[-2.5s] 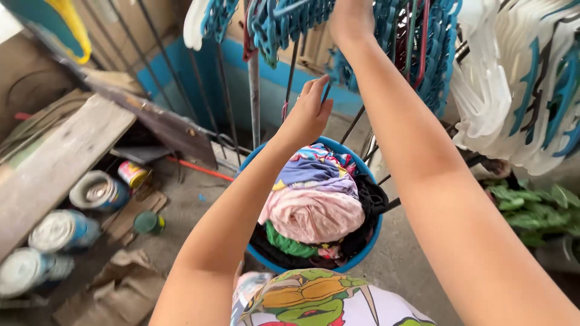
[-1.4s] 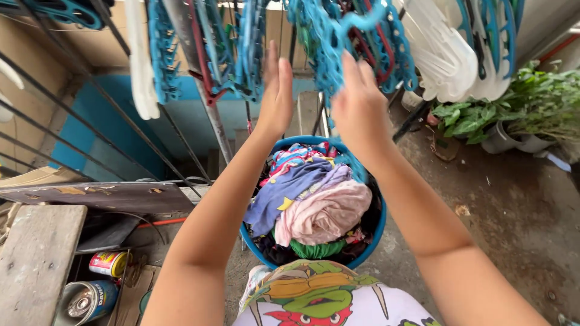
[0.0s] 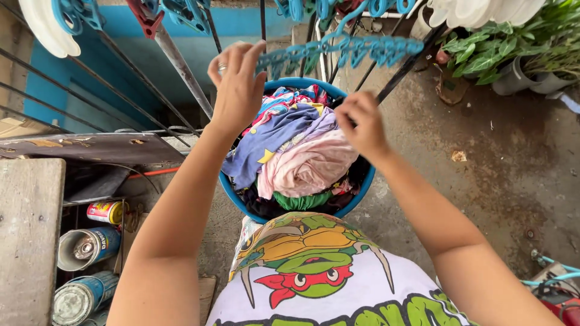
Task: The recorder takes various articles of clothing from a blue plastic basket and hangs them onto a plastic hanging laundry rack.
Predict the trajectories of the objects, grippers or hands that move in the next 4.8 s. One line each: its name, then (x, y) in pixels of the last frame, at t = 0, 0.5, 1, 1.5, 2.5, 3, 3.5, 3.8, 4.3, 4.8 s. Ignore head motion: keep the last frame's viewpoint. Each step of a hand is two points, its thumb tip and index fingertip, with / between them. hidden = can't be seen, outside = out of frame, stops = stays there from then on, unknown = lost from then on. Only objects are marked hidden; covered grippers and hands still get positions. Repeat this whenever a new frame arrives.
blue plastic clip hanger: (337, 49) (305, 60) stops
light pink garment: (308, 167) (305, 161) (310, 178) (289, 177) (286, 168) (287, 161) (276, 170) (259, 164) (268, 181) (322, 172)
left hand: (262, 75)/(262, 45) (281, 170)/(266, 169) (291, 168)/(296, 162) (243, 131)/(239, 134) (228, 135)/(228, 127) (263, 124)/(263, 111) (293, 136)/(292, 120) (238, 128)/(239, 126) (282, 161)/(284, 124) (279, 133)/(265, 125)
right hand: (336, 113)/(341, 112) (328, 160)/(331, 158) (324, 182)/(322, 150) (334, 187)/(326, 182) (344, 148)/(343, 137) (344, 153)/(344, 142) (301, 134)/(299, 130) (312, 144)/(302, 138) (303, 169)/(303, 161) (391, 136)/(386, 125)

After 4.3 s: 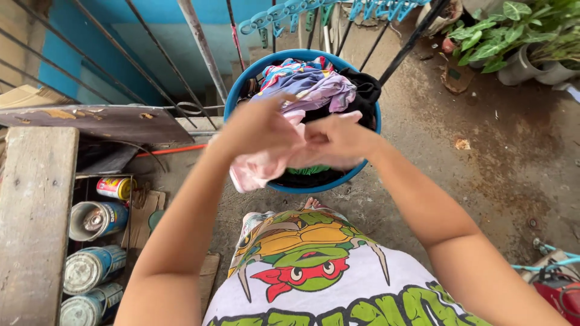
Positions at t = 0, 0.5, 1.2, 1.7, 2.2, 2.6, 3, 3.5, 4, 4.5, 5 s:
blue plastic clip hanger: (331, 5) (331, 5) (331, 5) (331, 5) (331, 5) (331, 5) (312, 31) (317, 46) (313, 20) stops
light pink garment: (281, 154) (333, 143) (299, 130) (292, 133) (290, 146) (287, 148) (296, 145) (299, 148) (309, 146) (326, 122) (309, 135)
left hand: (292, 141)/(294, 103) (290, 110)/(276, 103) (286, 80)/(288, 72) (250, 87)/(242, 81) (250, 89)/(258, 91) (261, 95)/(261, 98) (293, 87)/(293, 90) (294, 81)/(296, 80) (316, 101)/(304, 90) (345, 65)/(347, 55) (330, 88)/(328, 96)
right hand: (312, 152)/(312, 144) (404, 118)/(399, 107) (308, 99)/(310, 91) (314, 86)/(310, 79) (284, 85)/(292, 66) (313, 81)/(308, 68) (325, 50)/(315, 58) (313, 64)/(310, 64) (346, 106)/(339, 91) (403, 85)/(404, 79) (344, 62)/(339, 55)

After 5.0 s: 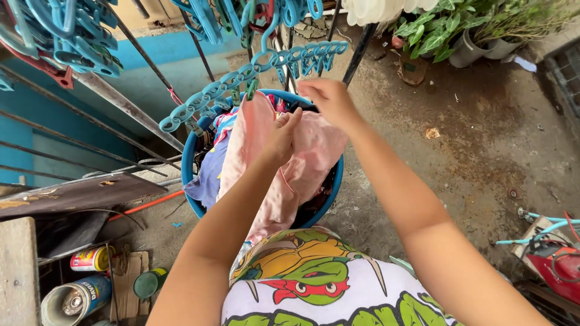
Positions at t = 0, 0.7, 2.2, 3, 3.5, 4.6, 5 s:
blue plastic clip hanger: (261, 68) (270, 50) (263, 65) stops
light pink garment: (288, 163) (284, 137) (285, 124) (252, 156) (276, 146) stops
yellow and slate-blue star-print garment: (208, 177) (208, 177) (208, 177) (208, 177) (208, 177) (198, 136) (223, 149)
left hand: (298, 113)/(299, 121) (277, 97)/(285, 90) (277, 88)/(281, 83) (231, 176)/(232, 174) (256, 170)/(246, 156) (191, 132)/(193, 128) (214, 153)/(217, 139)
right hand: (305, 88)/(300, 83) (289, 55)/(279, 63) (292, 77)/(289, 80) (310, 155)/(305, 148) (276, 153)/(272, 142) (255, 123)/(252, 109) (297, 167)/(289, 161)

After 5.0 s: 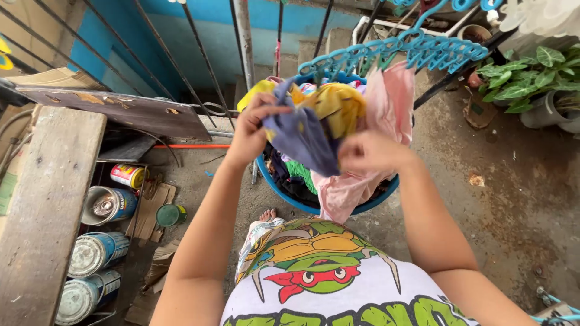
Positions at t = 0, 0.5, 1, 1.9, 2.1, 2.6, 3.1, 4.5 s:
yellow and slate-blue star-print garment: (308, 122) (302, 132) (310, 139) (323, 161) (317, 163) (313, 170) (316, 167) (185, 187)
left hand: (278, 123)/(287, 110) (261, 159)/(278, 148) (328, 137)/(312, 107) (313, 133)/(315, 123) (314, 131)/(318, 123) (321, 124)/(324, 118) (325, 125)/(324, 123) (97, 170)/(109, 167)
right hand: (348, 165)/(342, 157) (346, 106)/(349, 80) (366, 90)/(369, 89) (369, 104)/(366, 106) (356, 112)/(361, 105) (331, 132)/(335, 129) (335, 128)/(335, 126) (204, 176)/(191, 163)

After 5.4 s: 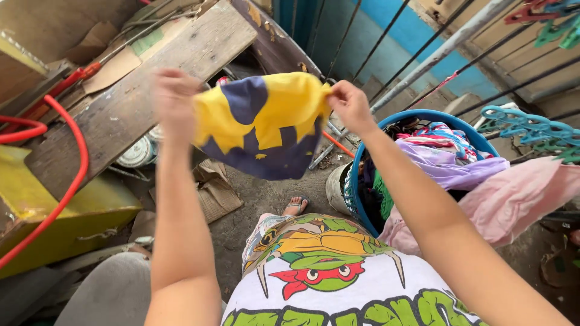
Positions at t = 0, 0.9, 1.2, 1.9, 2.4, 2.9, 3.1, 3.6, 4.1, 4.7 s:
yellow and slate-blue star-print garment: (258, 122) (308, 144) (311, 139) (296, 145) (315, 154) (319, 156) (323, 161) (343, 138) (453, 190) (403, 210)
left hand: (194, 83)/(191, 83) (314, 110)/(310, 121) (282, 114)/(282, 114) (306, 116)/(297, 96) (317, 114)/(316, 110) (273, 94)/(250, 67) (322, 131)/(323, 127) (266, 61)/(270, 69) (372, 86)/(378, 93) (428, 138)/(427, 144)
right hand: (328, 95)/(329, 96) (332, 108)/(332, 106) (360, 88)/(367, 90) (307, 112)/(309, 108) (322, 118)/(321, 115) (331, 127)/(331, 125) (333, 128)/(333, 128) (462, 142)/(464, 142) outside (469, 153)/(475, 149)

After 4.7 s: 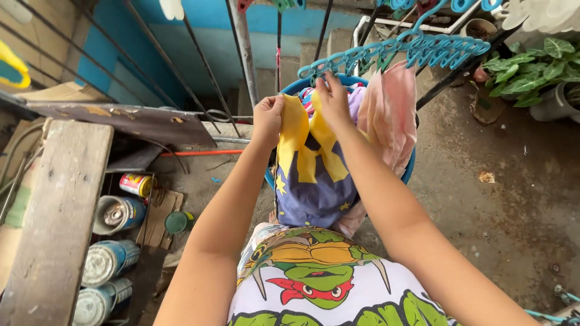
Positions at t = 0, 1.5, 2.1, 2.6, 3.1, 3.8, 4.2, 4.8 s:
blue plastic clip hanger: (403, 48) (403, 48) (403, 48) (372, 35) (371, 40) (379, 31) stops
yellow and slate-blue star-print garment: (313, 163) (319, 156) (316, 159) (315, 157) (316, 157) (306, 148) (298, 156) (292, 134)
lavender printed garment: (356, 101) (356, 101) (356, 101) (356, 101) (356, 101) (356, 101) (317, 99) (395, 94)
left hand: (280, 95)/(284, 100) (335, 120)/(330, 110) (327, 110)/(318, 111) (316, 104)/(313, 100) (318, 96)/(316, 97) (304, 104)/(299, 99) (304, 145)/(302, 125) (291, 120)/(296, 108)
right hand: (314, 82)/(318, 74) (342, 111)/(340, 105) (319, 71)/(315, 65) (314, 75)/(308, 78) (316, 77)/(312, 76) (316, 139)/(328, 109) (325, 115)/(320, 114) (423, 66)/(413, 67)

